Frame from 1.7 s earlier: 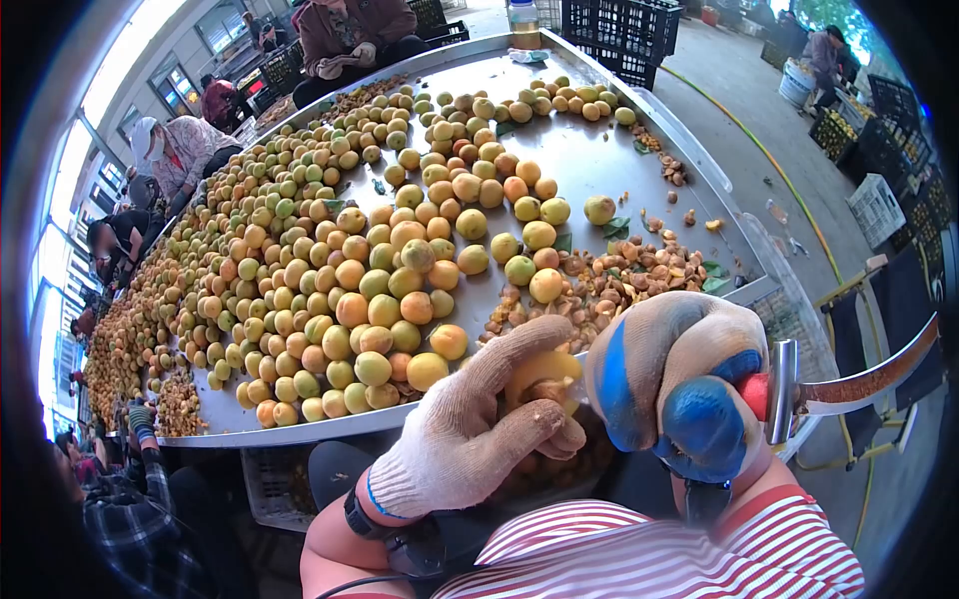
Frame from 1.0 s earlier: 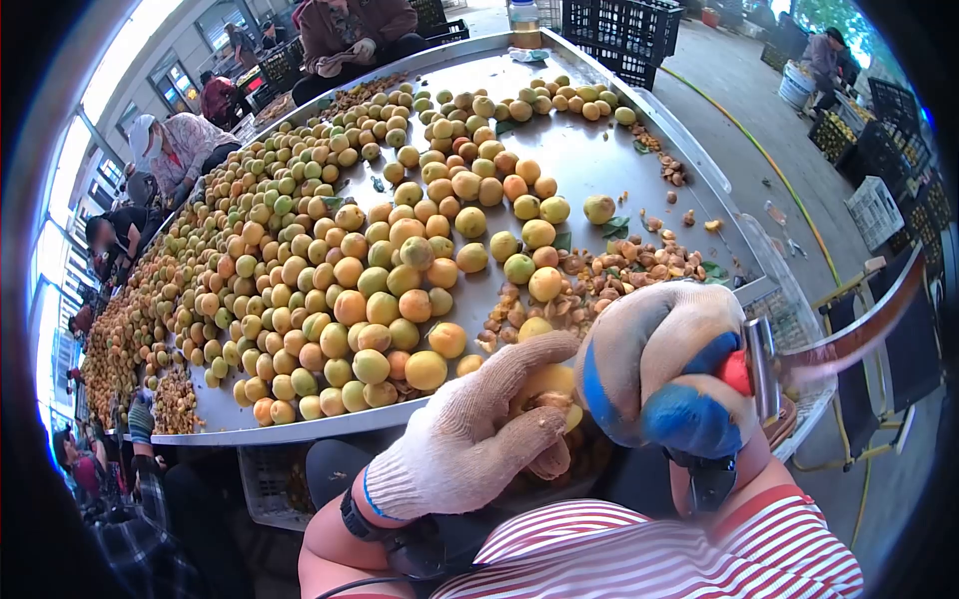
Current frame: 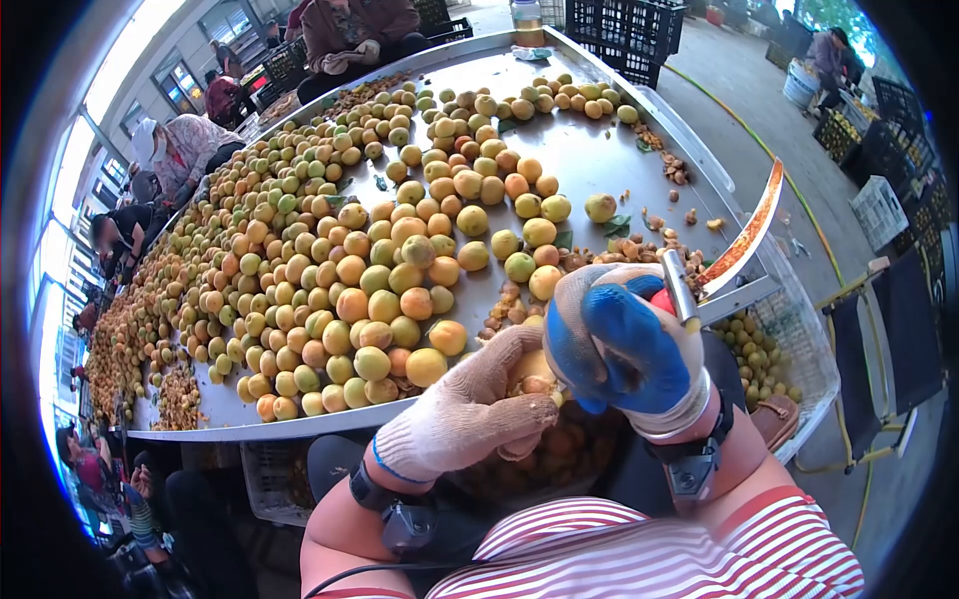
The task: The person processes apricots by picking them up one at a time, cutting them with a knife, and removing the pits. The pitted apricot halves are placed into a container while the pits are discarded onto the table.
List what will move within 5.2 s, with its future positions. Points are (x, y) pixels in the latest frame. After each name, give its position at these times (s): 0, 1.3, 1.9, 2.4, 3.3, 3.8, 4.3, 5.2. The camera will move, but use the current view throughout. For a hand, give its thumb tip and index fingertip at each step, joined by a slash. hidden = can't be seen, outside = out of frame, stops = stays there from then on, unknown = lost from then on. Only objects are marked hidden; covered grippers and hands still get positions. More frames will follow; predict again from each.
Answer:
curved knife with red handle: (691, 289) (553, 266) (549, 293) (551, 291) (615, 204) (572, 209) (537, 239) (502, 309)
yellow-orange apricot: (535, 382) (484, 319) (489, 324) (493, 312) (543, 425) hidden hidden hidden
yellow-green apricot: hidden hidden hidden hidden (535, 338) (541, 332) (476, 304) (442, 335)
left hand: (553, 406)/(567, 350) (506, 343)/(493, 277) (462, 298)/(478, 291) (473, 311)/(474, 289) (545, 436)/(548, 409) (556, 348)/(527, 324) (467, 318)/(488, 259) (498, 375)/(464, 284)
right hand: (601, 322)/(590, 360) (540, 242)/(526, 264) (500, 293)/(502, 293) (507, 287)/(512, 287) (587, 219)/(586, 219) (563, 236)/(567, 233) (550, 260)/(530, 263) (513, 330)/(500, 341)

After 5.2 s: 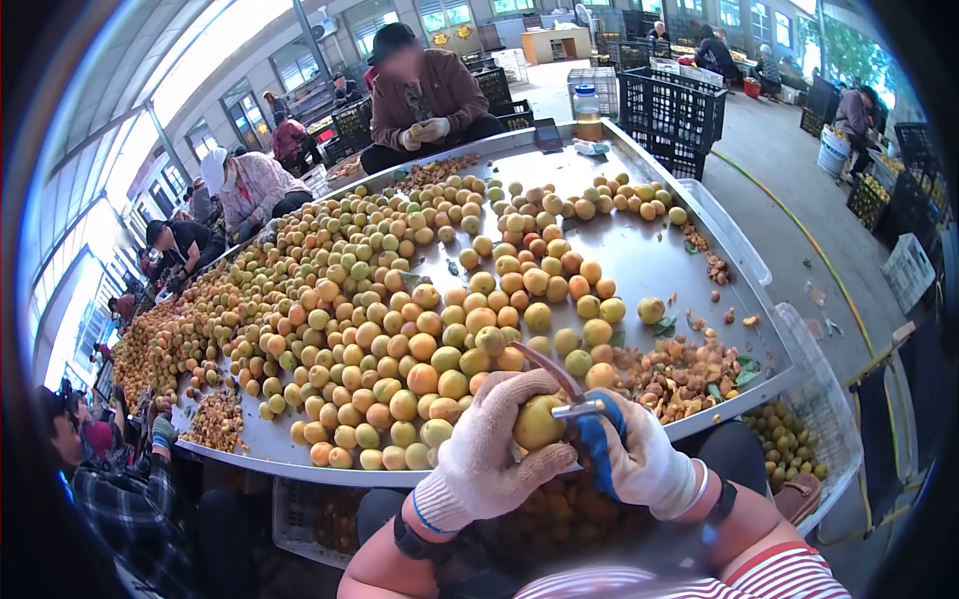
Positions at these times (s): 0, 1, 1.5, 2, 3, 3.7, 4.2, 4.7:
curved knife with red handle: (577, 404) (561, 390) (562, 377) (588, 375) (535, 433) (556, 418) (541, 426) (556, 393)
yellow-green apricot: (538, 422) (538, 408) (542, 414) (512, 389) (493, 395) (523, 391) (499, 388) (448, 370)
left hand: (569, 453)/(552, 385) (554, 410)/(541, 384) (565, 424)/(537, 371) (543, 417)/(521, 353) (459, 380)/(487, 353) (532, 404)/(527, 355) (504, 393)/(511, 351) (438, 371)/(458, 342)
right hand: (584, 421)/(572, 428) (569, 402)/(549, 423) (567, 388)/(537, 407) (580, 395)/(566, 393) (537, 444)/(536, 429) (548, 430)/(551, 414) (549, 434)/(546, 423) (552, 411)/(548, 410)

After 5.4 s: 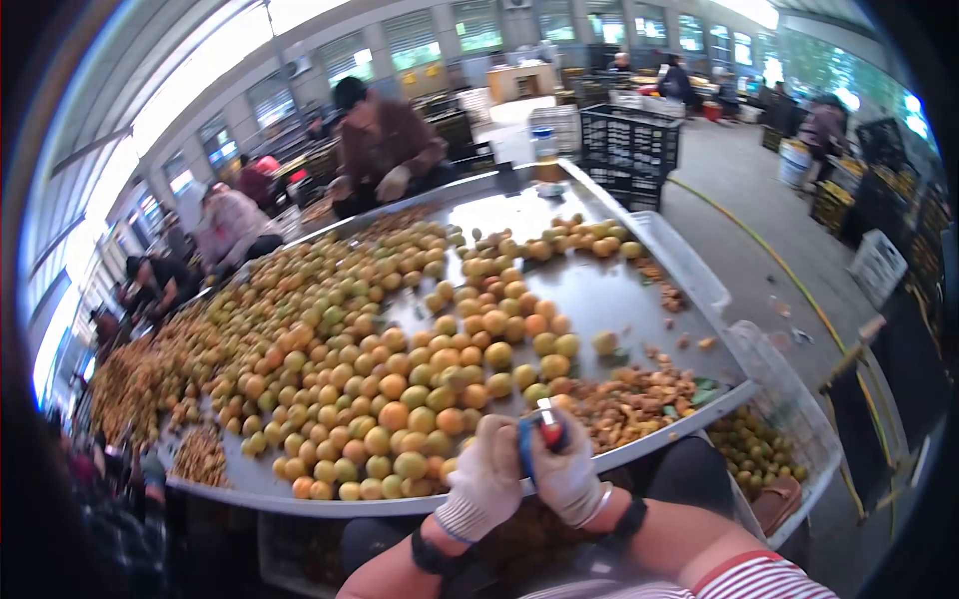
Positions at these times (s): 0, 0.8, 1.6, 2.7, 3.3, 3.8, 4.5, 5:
curved knife with red handle: (548, 419) (572, 381) (497, 509) (568, 390) (653, 441) (671, 441) (671, 386) (614, 365)
yellow-green apricot: (449, 419) (485, 435) (474, 420) (459, 454) (497, 486) (529, 484) (531, 449) (532, 427)
left hand: (511, 432)/(514, 430) (459, 396)/(506, 417) (473, 422)/(481, 391) (456, 464)/(472, 428) (495, 492)/(515, 452) (527, 486)/(544, 450) (555, 474)/(561, 436) (540, 446)/(546, 421)
right hand: (523, 428)/(529, 424) (542, 412)/(530, 413) (497, 525)/(500, 516) (526, 373)/(517, 420) (592, 418)/(577, 480) (597, 411)/(577, 469) (629, 384)/(609, 381) (575, 356)/(585, 397)

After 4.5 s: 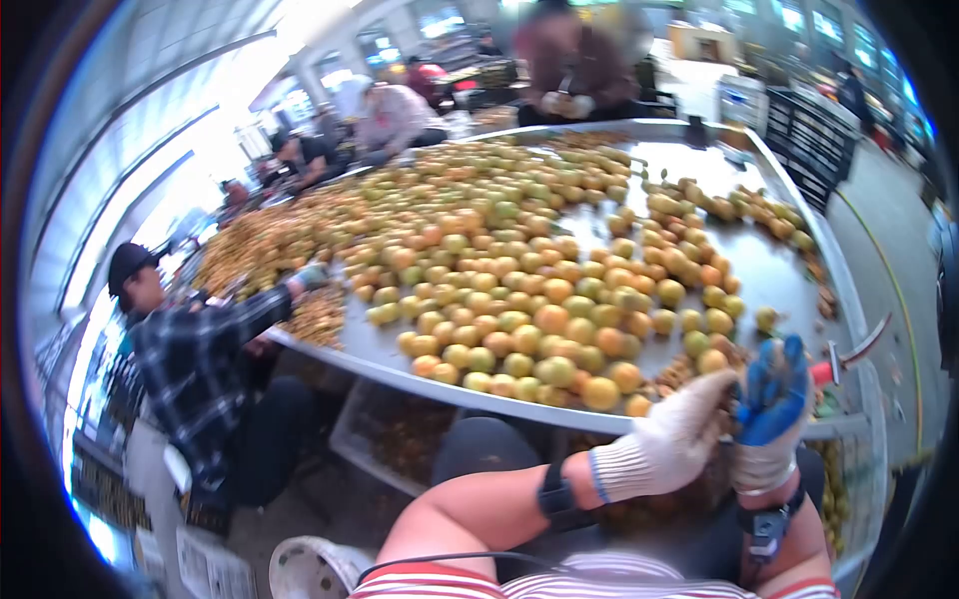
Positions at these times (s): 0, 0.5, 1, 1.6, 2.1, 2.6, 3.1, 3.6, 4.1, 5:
curved knife with red handle: (833, 365) (797, 326) (766, 331) (827, 318) (821, 289) (808, 288) (812, 283) (810, 282) (799, 251) (761, 219)
left hand: (712, 415)/(732, 379) (710, 383)/(720, 361) (693, 390)/(708, 345) (686, 372)/(678, 340) (703, 431)/(703, 421) (716, 258)/(711, 241) (725, 277)/(715, 265) (700, 351)/(710, 323) (631, 339)/(639, 304) (608, 306)/(611, 285)
right hand: (802, 350)/(788, 340) (768, 305)/(764, 348) (737, 308)/(727, 333) (809, 287)/(791, 318) (801, 273)/(786, 293) (793, 284)/(785, 293) (796, 282)/(790, 289) (800, 285)/(791, 287) (798, 260)/(802, 261) (770, 224)/(772, 219)

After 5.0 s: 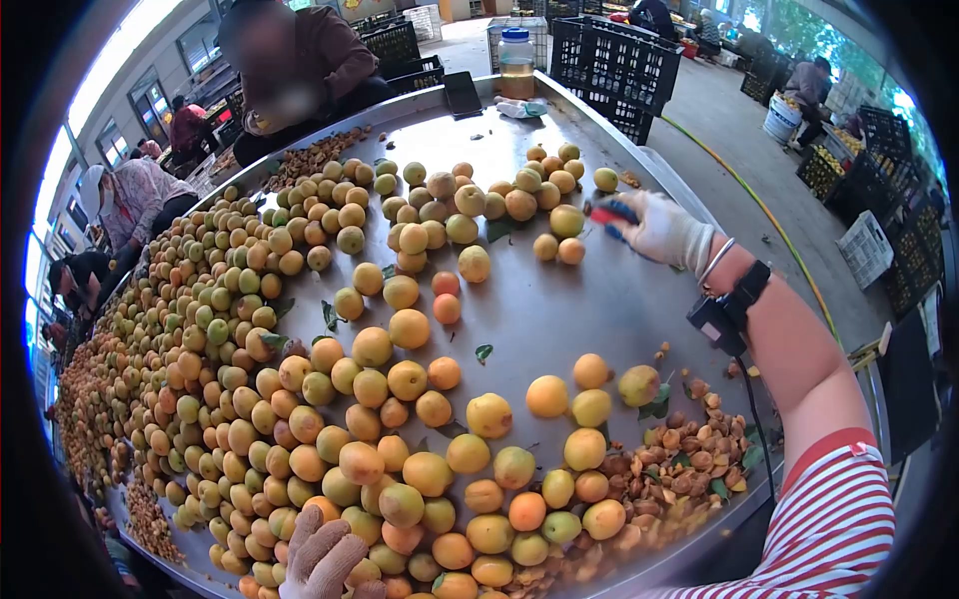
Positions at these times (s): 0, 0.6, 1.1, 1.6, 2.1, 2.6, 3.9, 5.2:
curved knife with red handle: (592, 211) (565, 163) (607, 164) (541, 189) (644, 197) (627, 279) (925, 253) (758, 405)
small green apricot: (605, 180) (605, 180) (605, 180) (605, 180) (605, 180) (609, 328) hidden (896, 307)
left hand: (370, 575)/(357, 541) (367, 568)/(354, 532) (380, 588)/(370, 551) (388, 576)/(377, 542) (400, 594)/(391, 562) outside outside/(520, 559) (920, 221)/(884, 172)
right hand: (612, 219)/(611, 203) (578, 176)/(577, 163) (619, 178)/(622, 165) (557, 195)/(559, 185) (653, 206)/(653, 198) (642, 292)/(646, 283) (909, 339)/(899, 301) (750, 435)/(737, 426)

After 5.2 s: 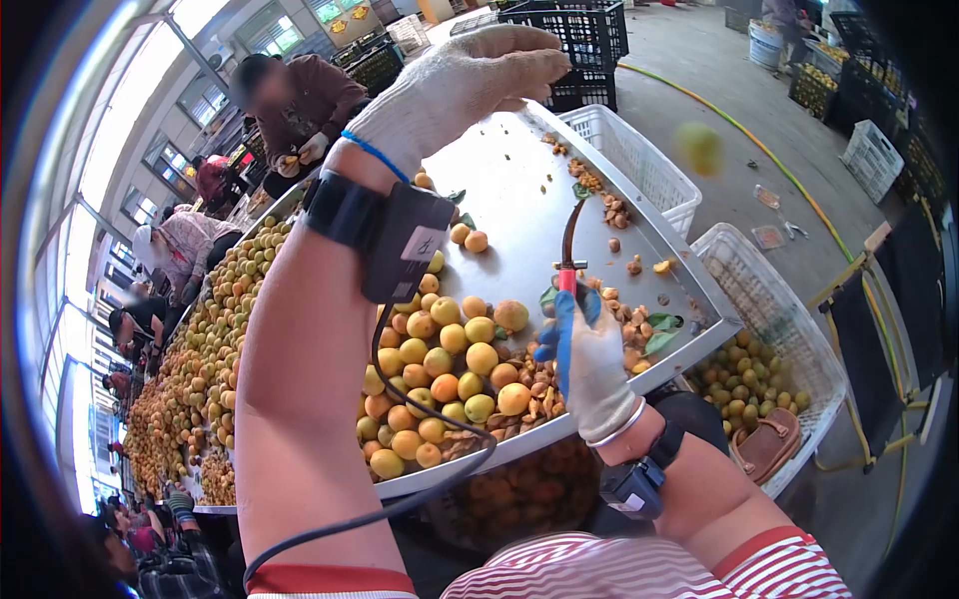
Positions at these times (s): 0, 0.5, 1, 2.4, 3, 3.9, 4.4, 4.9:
curved knife with red handle: (568, 268) (561, 258) (545, 260) (541, 255) (535, 261) (540, 262) (543, 263) (479, 281)
pale yellow apricot: hidden (405, 298) (390, 305) hidden hidden (483, 354) hidden hidden
pale yellow apricot: hidden hidden hidden (426, 256) (446, 269) (530, 322) hidden hidden
left hand: (552, 67)/(553, 54) (402, 302)/(408, 281) (394, 310)/(396, 293) (430, 270)/(422, 252) (390, 280)/(381, 280) (500, 312)/(559, 267) (548, 396)/(552, 345) (386, 403)/(383, 385)
right hand: (562, 292)/(554, 287) (558, 285)/(548, 279) (543, 286)/(534, 281) (537, 280)/(528, 274) (532, 288)/(523, 280) (528, 303)/(523, 295) (529, 287)/(527, 286) (479, 318)/(482, 299)

